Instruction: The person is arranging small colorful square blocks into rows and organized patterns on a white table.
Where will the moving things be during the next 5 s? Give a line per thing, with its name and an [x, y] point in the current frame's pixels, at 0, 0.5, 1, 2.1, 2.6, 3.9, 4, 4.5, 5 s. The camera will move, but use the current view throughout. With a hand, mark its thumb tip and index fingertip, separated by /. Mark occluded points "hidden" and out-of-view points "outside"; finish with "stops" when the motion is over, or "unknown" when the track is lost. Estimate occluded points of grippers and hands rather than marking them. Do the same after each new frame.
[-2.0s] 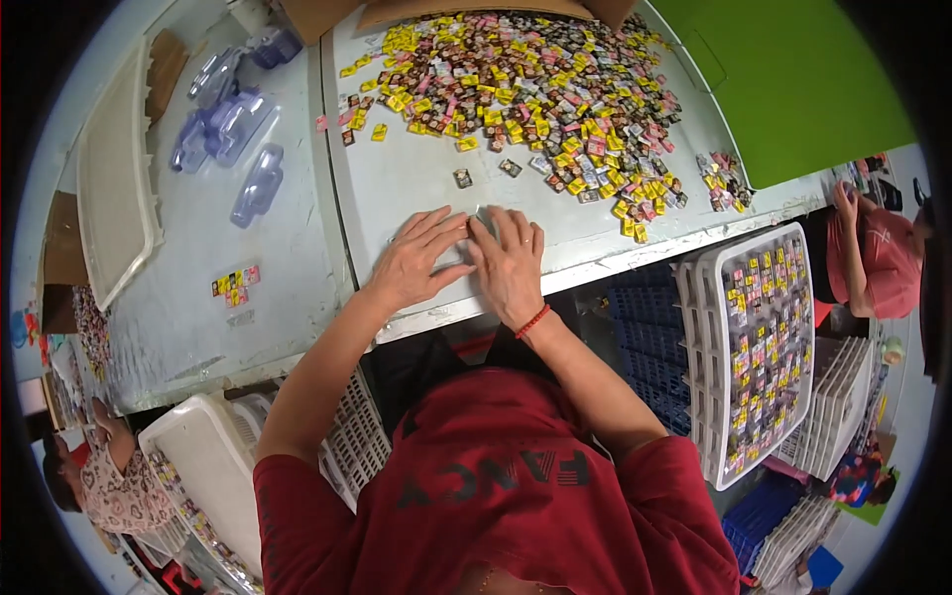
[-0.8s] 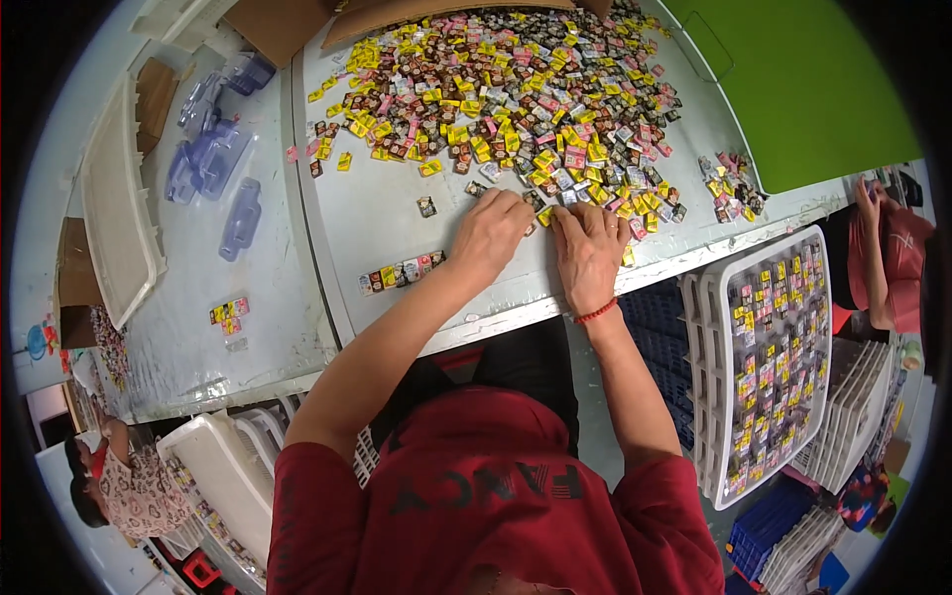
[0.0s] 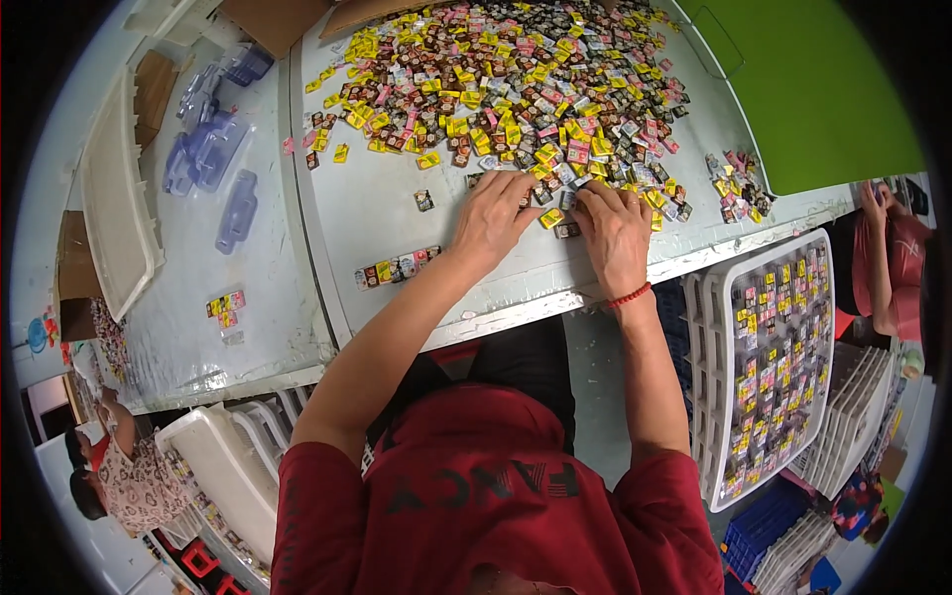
clear plastic tray of blocks: [397, 268] [397, 268] [397, 268] [397, 268] [397, 268] [231, 301] [234, 299] [224, 309] [224, 309]
brown block: [491, 216] [429, 233] [363, 254] [415, 282] [413, 281] hidden hidden hidden hidden
left hand: [534, 210]/[529, 183] [541, 209]/[541, 188] [371, 261]/[361, 246] [414, 317]/[406, 287] [405, 313]/[400, 294] [212, 303]/[206, 299] [214, 305]/[209, 301] [250, 232]/[240, 225] [278, 203]/[273, 204]
right hand: [577, 211]/[581, 192] [566, 216]/[568, 198] [490, 264]/[484, 248] [439, 302]/[426, 279] [439, 299]/[424, 278] [257, 279]/[257, 262] [259, 277]/[260, 261] [309, 293]/[307, 276] [330, 303]/[324, 295]

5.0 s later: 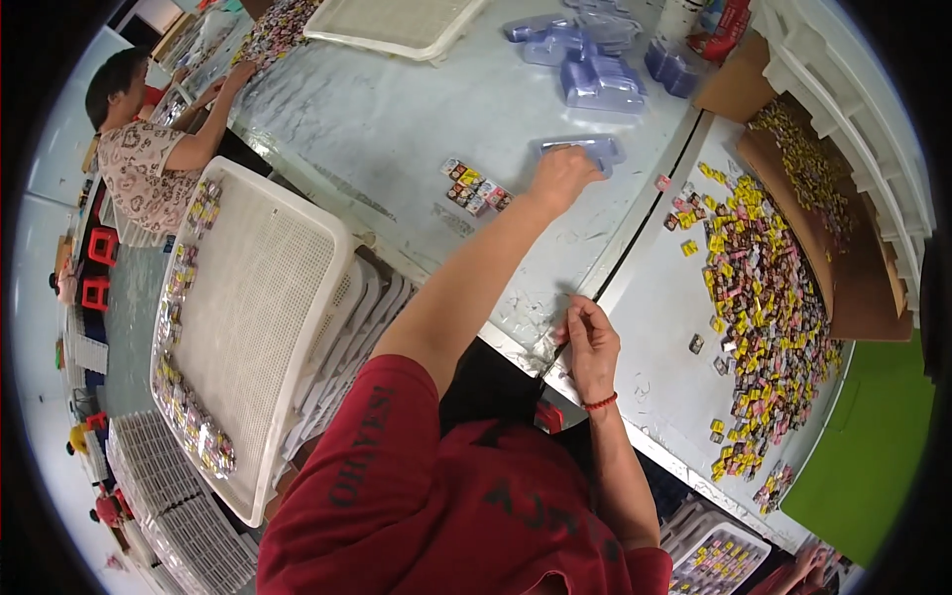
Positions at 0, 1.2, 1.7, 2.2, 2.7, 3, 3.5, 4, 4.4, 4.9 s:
clear plastic blister tray: [577, 153] [672, 358] [676, 379] [679, 399] [661, 402] stops
yellow block: hidden hidden hidden [707, 398] [689, 372] [694, 381] hidden hidden hidden hidden
yellow block: hidden hidden hidden [711, 407] [700, 391] [700, 391] [700, 387] [685, 393] [672, 397] [674, 398]
brown block: hidden hidden hidden hidden [714, 398] [714, 398] [712, 391] [700, 400] [676, 403] [679, 406]
black block: hidden [723, 439] [723, 439] [700, 424] stops
left hand: [596, 185]/[591, 179] [649, 367]/[648, 360] [627, 235]/[622, 230] [661, 399]/[678, 386] [677, 380]/[700, 380] [683, 387]/[702, 380] [686, 393]/[709, 382] [692, 401]/[708, 395] [666, 400]/[684, 398] [663, 407]/[688, 398]
right hand: [572, 312]/[568, 297] [688, 406]/[692, 397] [681, 422]/[695, 415] [695, 428]/[723, 427] [698, 439]/[714, 429] [705, 433]/[721, 422] [707, 406]/[717, 397] [689, 436]/[702, 425] [686, 436]/[702, 428] [681, 434]/[700, 424]

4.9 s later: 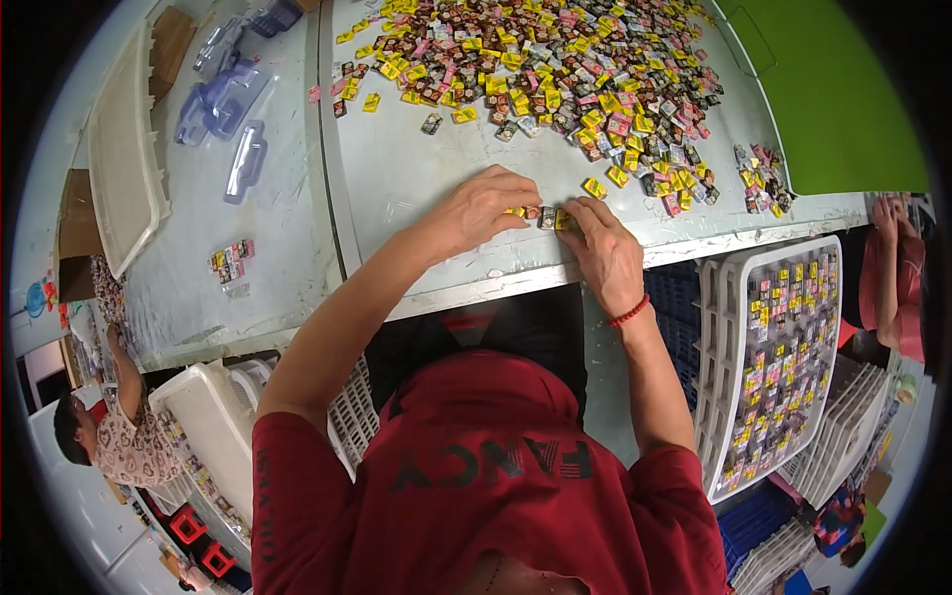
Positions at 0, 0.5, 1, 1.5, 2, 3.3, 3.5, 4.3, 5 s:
yellow block: hidden hidden [488, 218] [503, 212] hidden [525, 202] [524, 202] [517, 201] [451, 198]
yellow block: [516, 213] [510, 211] [510, 208] [518, 194] [518, 197] [540, 206] [539, 213] [540, 208] [517, 216]
brown block: [531, 213] [531, 209] [531, 209] [531, 209] [530, 206] [549, 222] [548, 223] [549, 222] [526, 220]
black block: [547, 217] [548, 218] [548, 217] [545, 220] [544, 213] [562, 230] [557, 234] [558, 231] [488, 225]
left hand: [518, 231]/[533, 197] [504, 231]/[512, 190] [495, 224]/[495, 192] [513, 223]/[509, 187] [516, 217]/[527, 180] [527, 221]/[547, 183] [528, 238]/[547, 201] [519, 219]/[527, 185] [510, 227]/[510, 212]
right hand: [564, 234]/[570, 206] [560, 237]/[564, 207] [560, 236]/[565, 208] [553, 234]/[561, 208] [554, 228]/[558, 200] [571, 240]/[572, 212] [565, 243]/[567, 215] [564, 240]/[567, 211] [538, 231]/[536, 205]

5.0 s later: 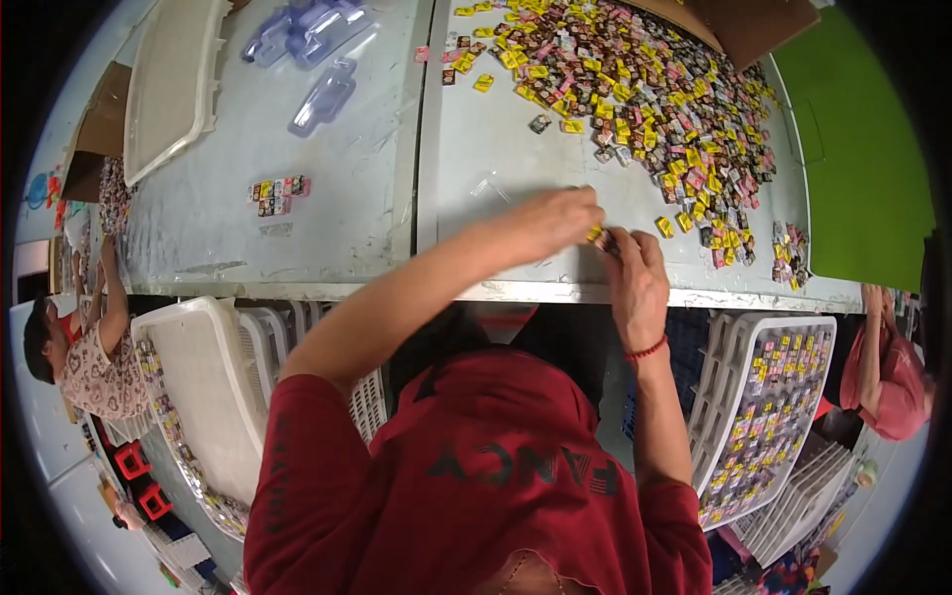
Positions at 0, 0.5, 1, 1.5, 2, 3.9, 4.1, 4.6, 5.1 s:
yellow block: [537, 198] [491, 184] [489, 205] [516, 217] [523, 208] hidden hidden [474, 203] [523, 201]
yellow block: [595, 234] [507, 208] [506, 224] hidden hidden hidden [537, 210] stops
brown block: [604, 239] [518, 210] [519, 223] hidden hidden hidden hidden hidden hidden
black block: [574, 234] [529, 218] hidden hidden hidden hidden hidden hidden hidden
left hand: [585, 241]/[589, 228] [488, 194]/[494, 186] [493, 215]/[499, 199] [516, 227]/[520, 207] [513, 214]/[522, 202] [526, 217]/[536, 204] [506, 210]/[519, 192] [478, 213]/[482, 193] [521, 223]/[528, 186]
right hand: [609, 253]/[616, 229] [527, 226]/[536, 204] [528, 236]/[533, 204] [542, 228]/[544, 201] [546, 229]/[552, 204] [546, 224]/[546, 205] [558, 225]/[559, 207] [550, 227]/[551, 207] [560, 230]/[561, 213]

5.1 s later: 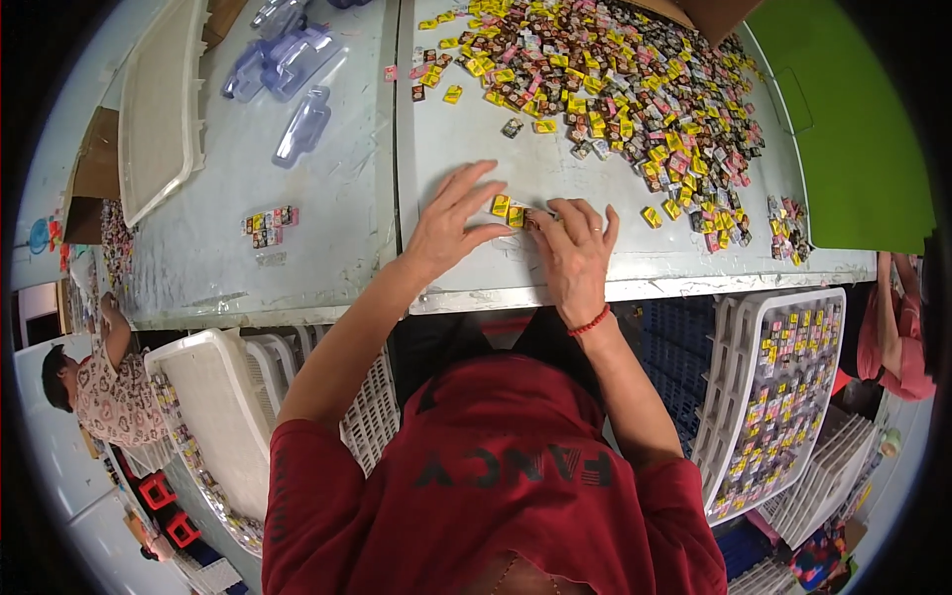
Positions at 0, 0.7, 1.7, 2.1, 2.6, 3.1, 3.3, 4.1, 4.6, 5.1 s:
left hand: [502, 227]/[504, 190] [520, 256]/[519, 199] [513, 120]/[519, 102] [498, 145]/[496, 128] [515, 113]/[523, 101] [536, 132]/[536, 117] [515, 131]/[517, 119] [462, 156]/[462, 147] [443, 203]/[441, 188] [459, 233]/[457, 207]
right hand: [542, 230]/[541, 213] [566, 244]/[570, 223] [552, 98]/[546, 81] [557, 96]/[557, 95] [570, 114]/[578, 110] [558, 119]/[564, 119] [622, 104]/[627, 98] [602, 162]/[605, 151] [596, 216]/[598, 192] [602, 216]/[607, 196]

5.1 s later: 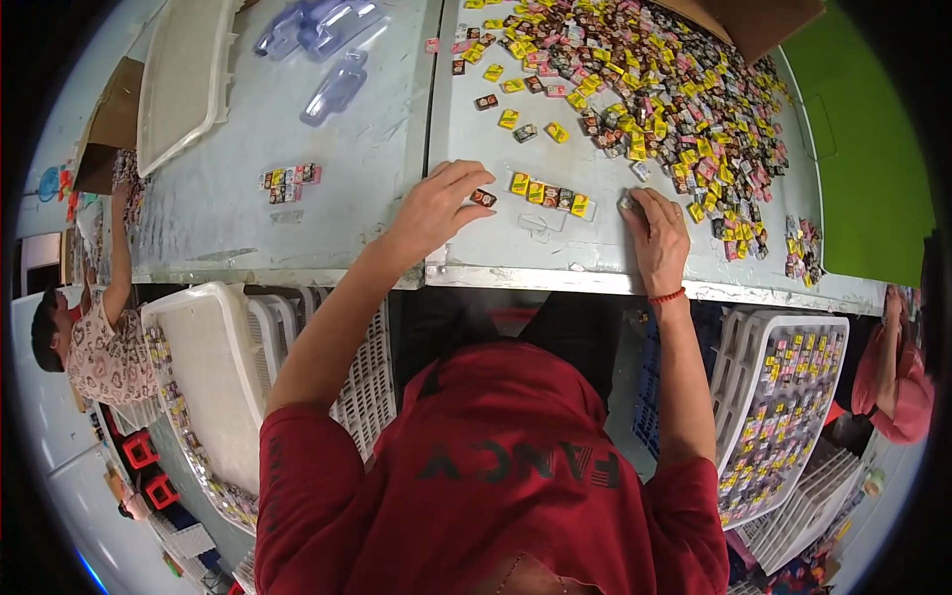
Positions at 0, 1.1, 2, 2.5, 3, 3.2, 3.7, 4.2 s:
brown block: [483, 198] [503, 181] [520, 197] [529, 206] [529, 206] [529, 206] [542, 208] [537, 209]
white block: [626, 202] [582, 202] [586, 205] [587, 203] [585, 206] [584, 203] [586, 204] [575, 200]
left hand: [487, 209]/[488, 182] [503, 192]/[498, 175] [525, 226]/[529, 210] [512, 196]/[510, 181] [522, 190]/[519, 172] [518, 194]/[522, 174] [533, 222]/[538, 207] [529, 215]/[525, 209]
right hand: [629, 211]/[636, 192] [586, 221]/[589, 209] [590, 225]/[590, 209] [591, 225]/[590, 209] [588, 223]/[589, 209] [588, 221]/[588, 207] [589, 223]/[589, 208] [576, 244]/[578, 225]

